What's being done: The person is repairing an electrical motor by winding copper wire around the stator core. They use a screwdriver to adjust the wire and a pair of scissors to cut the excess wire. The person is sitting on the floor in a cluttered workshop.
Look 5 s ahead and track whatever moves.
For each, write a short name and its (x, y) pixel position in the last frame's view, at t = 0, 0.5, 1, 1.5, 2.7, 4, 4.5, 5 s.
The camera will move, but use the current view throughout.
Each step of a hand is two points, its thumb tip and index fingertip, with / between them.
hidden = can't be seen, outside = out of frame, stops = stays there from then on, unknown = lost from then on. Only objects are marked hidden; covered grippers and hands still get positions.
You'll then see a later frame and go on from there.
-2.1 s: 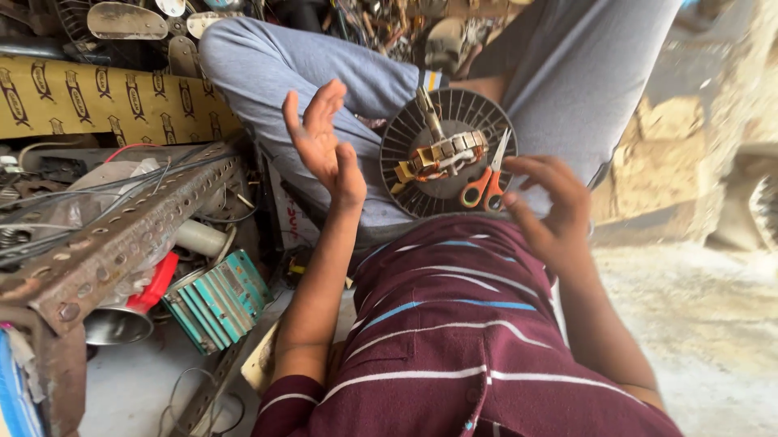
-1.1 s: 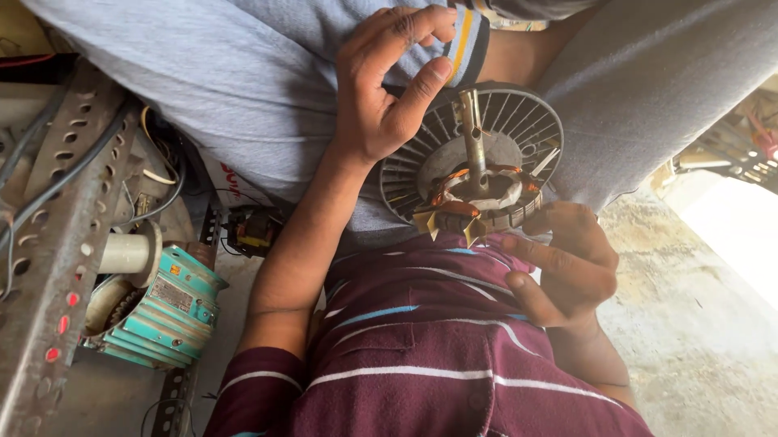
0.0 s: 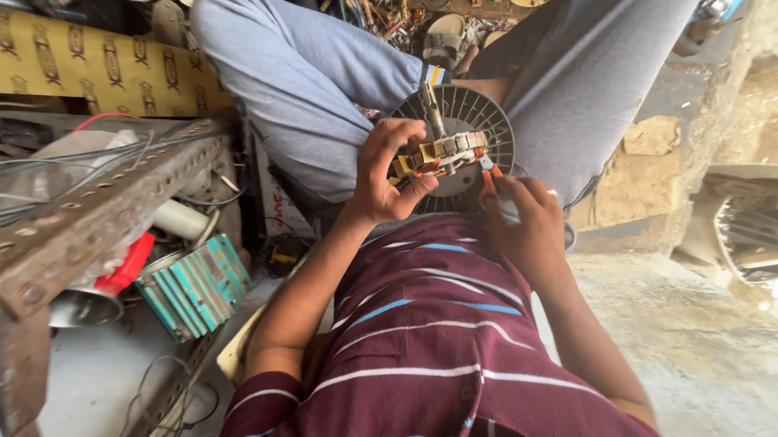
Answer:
orange-handled scissors: (491, 175) (514, 174) (511, 187) (450, 219) (452, 205) (444, 202) (450, 198) (594, 184)
left hand: (437, 177)/(422, 121) (435, 187)/(436, 160) (451, 183)/(437, 119) (426, 163)/(432, 153) (429, 153)/(435, 143) (441, 152)/(446, 142) (440, 152)/(435, 153) (307, 69)/(269, 20)
right hand: (497, 194)/(501, 173) (512, 190)/(519, 170) (506, 208)/(500, 193) (473, 239)/(445, 241) (489, 208)/(447, 223) (480, 203)/(445, 214) (486, 205)/(449, 216) (613, 210)/(562, 196)

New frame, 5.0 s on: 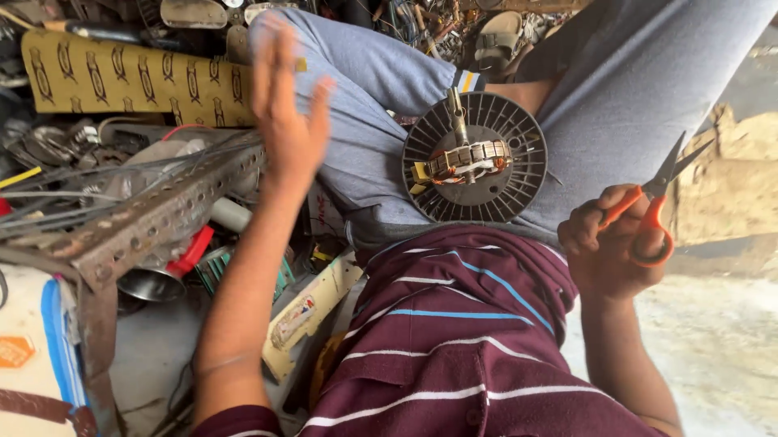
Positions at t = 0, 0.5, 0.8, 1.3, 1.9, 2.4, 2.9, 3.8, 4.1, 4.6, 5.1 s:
orange-handled scissors: (652, 202) (593, 200) (509, 222) (476, 223) (469, 216) (464, 208) (462, 203) (530, 164) (531, 165) (555, 185) (481, 218)
copper-wound motor stator with shaft: (467, 161) (460, 156) (463, 157) (473, 157) (472, 157) (470, 153) (468, 153) (458, 155) (458, 155) (447, 168) (467, 158)
left hand: (334, 82)/(298, 39) (441, 183)/(422, 122) (431, 178)/(451, 160) (433, 165)/(433, 166) (438, 172)/(444, 160) (435, 170)/(443, 159) (439, 165)/(444, 159) (224, 70)/(219, 44) (424, 212)/(408, 130) (447, 194)/(434, 130) (442, 166)/(452, 155)
right hand: (667, 235)/(606, 214) (604, 233)/(563, 207) (539, 225)/(497, 241) (505, 238)/(464, 244) (487, 225)/(455, 232) (482, 222)/(455, 230) (479, 214)/(456, 226) (525, 179)/(541, 175) (525, 185)/(540, 169) (540, 208)/(543, 180) (518, 237)/(478, 245)

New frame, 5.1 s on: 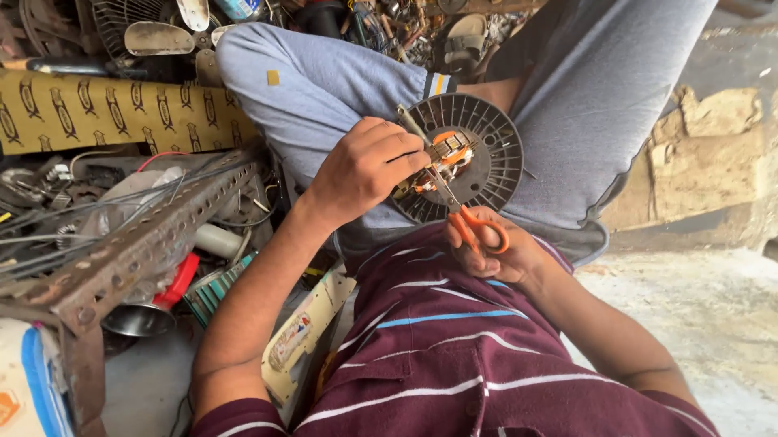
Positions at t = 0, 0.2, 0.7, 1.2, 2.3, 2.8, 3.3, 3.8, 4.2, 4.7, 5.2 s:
orange-handled scissors: (461, 215) (461, 211) (460, 202) (457, 193) (517, 168) (581, 156) (540, 188) (458, 196) (452, 179) (449, 175) (436, 171)
copper-wound motor stator with shaft: (440, 158) (440, 155) (442, 149) (443, 143) (431, 150) (431, 150) (416, 159) (423, 146) (430, 121) (438, 107) (428, 102)
left hand: (416, 167)/(425, 156) (420, 159)/(423, 150) (428, 154)/(427, 141) (427, 146)/(426, 136) (361, 61)/(362, 41) (366, 153)/(343, 115) (419, 188)/(391, 128) (411, 141)/(411, 137) (411, 130)/(415, 119) (411, 128)/(416, 123) (399, 131)/(409, 124)
right hand: (498, 229)/(461, 243) (495, 222)/(459, 240) (491, 207)/(461, 230) (487, 194)/(455, 222) (542, 175)/(503, 194) (596, 171)/(563, 173) (554, 193)/(519, 202) (492, 205)/(455, 226) (485, 177)/(451, 203) (488, 169)/(452, 204) (461, 172)/(445, 200)

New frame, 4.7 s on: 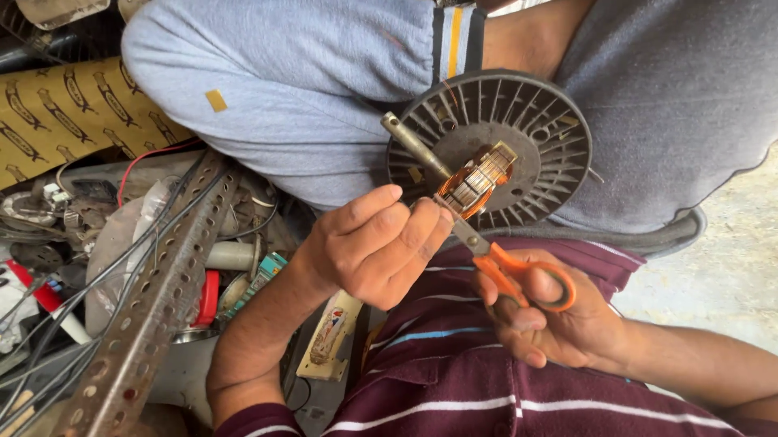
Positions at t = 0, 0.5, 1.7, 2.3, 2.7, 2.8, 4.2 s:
orange-handled scissors: (494, 259) (474, 251) (557, 180) (549, 201) hidden hidden hidden
copper-wound motor stator with shaft: (474, 183) (456, 181) (457, 241) (459, 230) (450, 210) (450, 207) (455, 204)
left hand: (432, 214)/(440, 209) (415, 240)/(429, 231) (491, 234)/(459, 225) (420, 205)/(440, 180) (450, 187)/(459, 178) (452, 184)/(457, 174) (429, 118)/(397, 92)
right hand: (553, 270)/(498, 299) (512, 271)/(488, 294) (564, 204)/(574, 202) (554, 222)/(558, 217) (464, 227)/(472, 232) (465, 215)/(464, 229) (524, 182)/(488, 145)

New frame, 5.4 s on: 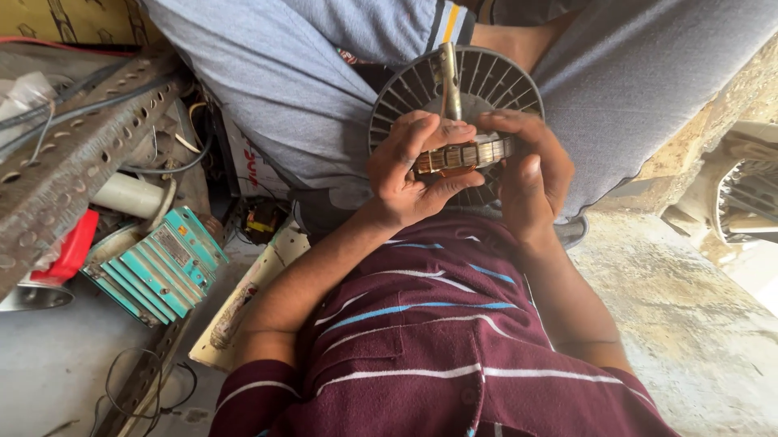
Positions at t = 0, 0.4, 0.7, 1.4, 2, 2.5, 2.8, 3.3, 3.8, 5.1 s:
copper-wound motor stator with shaft: (458, 155) (455, 144) (454, 128) (448, 138) (449, 130) (472, 159) (468, 172) (458, 178) (471, 158) (469, 174)
left hand: (481, 184)/(433, 117) (470, 183)/(422, 95) (466, 175)/(445, 130) (447, 159)/(438, 103) (449, 173)/(442, 129) (457, 183)/(468, 182) (458, 188)/(460, 184) (456, 218)/(423, 166) (465, 154)/(470, 96) (469, 199)/(458, 187)
right hand: (537, 163)/(499, 126) (467, 167)/(468, 119) (464, 157)/(472, 125) (474, 161)/(457, 151) (488, 161)/(497, 122) (489, 193)/(487, 190) (479, 191)/(469, 190) (512, 170)/(506, 147) (480, 144)/(474, 135) (518, 172)/(517, 150)

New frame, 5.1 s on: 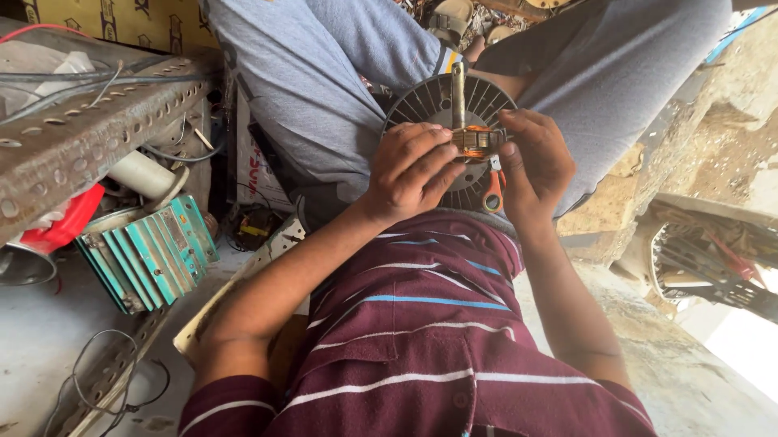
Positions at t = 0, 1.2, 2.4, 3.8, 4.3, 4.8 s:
copper-wound motor stator with shaft: (463, 142) (498, 171) (503, 165) (498, 159) stops
left hand: (462, 166)/(455, 149) (508, 209)/(490, 143) (512, 218)/(503, 193) (484, 193)/(485, 184) (488, 196)/(482, 179) (500, 178)/(494, 168)
right hand: (503, 142)/(502, 124) (588, 187)/(538, 120) (591, 168)/(536, 103) (572, 135)/(519, 101) (567, 125)/(511, 93) (549, 121)/(505, 108)

